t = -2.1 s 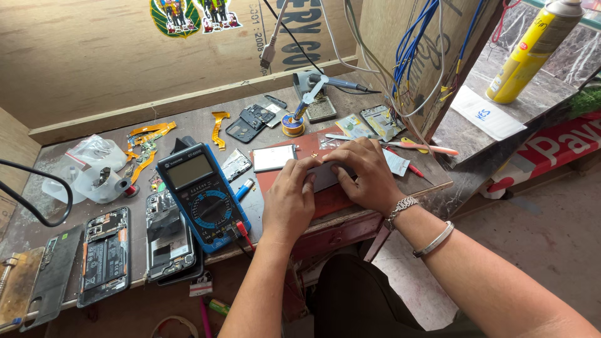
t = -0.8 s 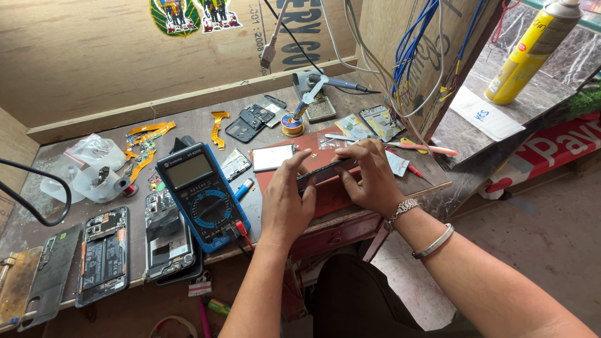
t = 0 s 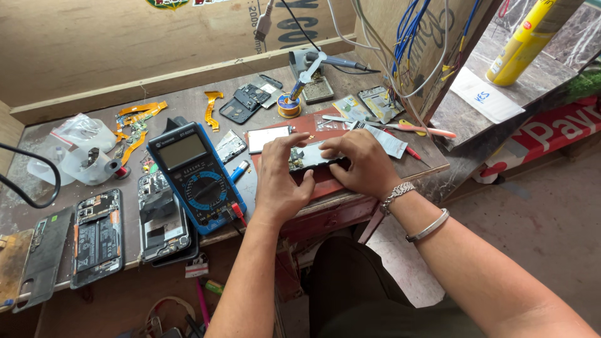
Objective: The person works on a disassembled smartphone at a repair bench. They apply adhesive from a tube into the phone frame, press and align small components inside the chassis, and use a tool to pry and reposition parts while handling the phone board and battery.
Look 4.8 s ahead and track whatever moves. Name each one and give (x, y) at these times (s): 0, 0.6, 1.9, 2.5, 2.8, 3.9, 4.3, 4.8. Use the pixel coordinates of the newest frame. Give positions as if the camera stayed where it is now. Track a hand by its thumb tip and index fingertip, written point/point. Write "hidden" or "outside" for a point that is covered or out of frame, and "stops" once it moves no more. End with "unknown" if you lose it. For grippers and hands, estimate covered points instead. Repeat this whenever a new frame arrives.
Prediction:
left hand: (310, 175)/(306, 136) (289, 165)/(293, 139) (288, 163)/(290, 140) (286, 164)/(289, 140) (282, 166)/(286, 140) (270, 164)/(280, 151) (268, 171)/(277, 157) (266, 174)/(274, 161)
right hand: (334, 165)/(326, 147) (334, 173)/(330, 156) (347, 147)/(346, 143) (382, 123)/(376, 121) (376, 126)/(373, 121) (377, 127)/(379, 117) (380, 131)/(386, 119) (368, 144)/(375, 122)

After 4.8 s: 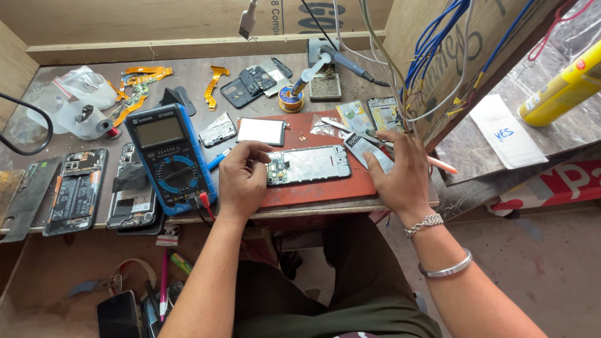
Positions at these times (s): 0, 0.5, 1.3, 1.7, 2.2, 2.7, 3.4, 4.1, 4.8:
adhesive tube: (370, 154) (370, 155) (368, 187) (359, 202) (356, 207) (385, 186) (399, 150) (383, 156) (382, 157)
left hand: (257, 162)/(267, 151) (256, 166)/(267, 154) (310, 186)/(308, 169) (314, 199)/(310, 190) (304, 198)/(305, 192) (289, 199)/(292, 197) (311, 193)/(307, 186) (315, 196)/(314, 191) (315, 197)/(314, 191)
right hand: (367, 155)/(380, 133) (359, 163)/(370, 143) (371, 192)/(387, 167) (361, 210)/(373, 184) (361, 219)/(373, 209) (394, 190)/(406, 178) (399, 154)/(412, 150) (381, 162)/(397, 151) (380, 164)/(396, 152)

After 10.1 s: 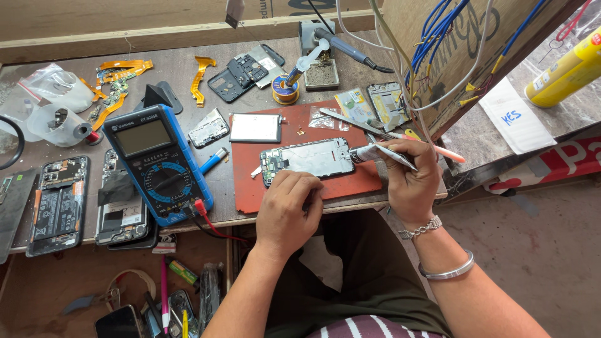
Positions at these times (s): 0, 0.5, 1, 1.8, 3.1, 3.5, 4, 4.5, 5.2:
adhesive tube: (382, 153) (394, 151) (385, 152) (386, 153) (408, 142) (411, 147) (426, 158) stops
left hand: (317, 193)/(318, 188) (316, 193)/(317, 188) (316, 193)/(318, 188) (317, 193)/(318, 187) (285, 134)/(286, 130) (296, 132)/(290, 129) (299, 131)/(293, 129) (327, 155)/(325, 134) (334, 166)/(333, 113)
right hand: (381, 151)/(395, 149) (392, 149)/(407, 143) (383, 152)/(398, 146) (385, 151)/(400, 147) (399, 136)/(418, 145) (398, 137)/(410, 140) (406, 138)/(416, 140) (354, 159)/(353, 148) (349, 171)/(345, 156)

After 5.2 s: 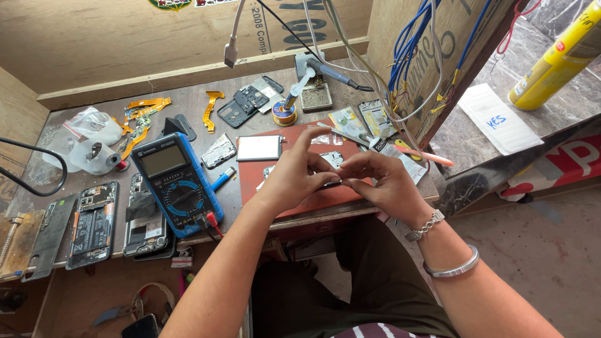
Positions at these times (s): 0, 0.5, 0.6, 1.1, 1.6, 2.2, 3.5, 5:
left hand: (334, 179)/(329, 130) (336, 173)/(325, 142) (336, 173)/(326, 143) (335, 175)/(328, 145) (329, 171)/(326, 151) (335, 180)/(337, 159) (336, 191)/(335, 177) (338, 192)/(334, 175)
right hand: (349, 182)/(344, 168) (346, 178)/(349, 167) (345, 179)/(348, 168) (353, 181)/(349, 172) (349, 169)/(351, 161) (349, 172)/(350, 163) (349, 176)/(352, 167) (353, 176)/(350, 170)

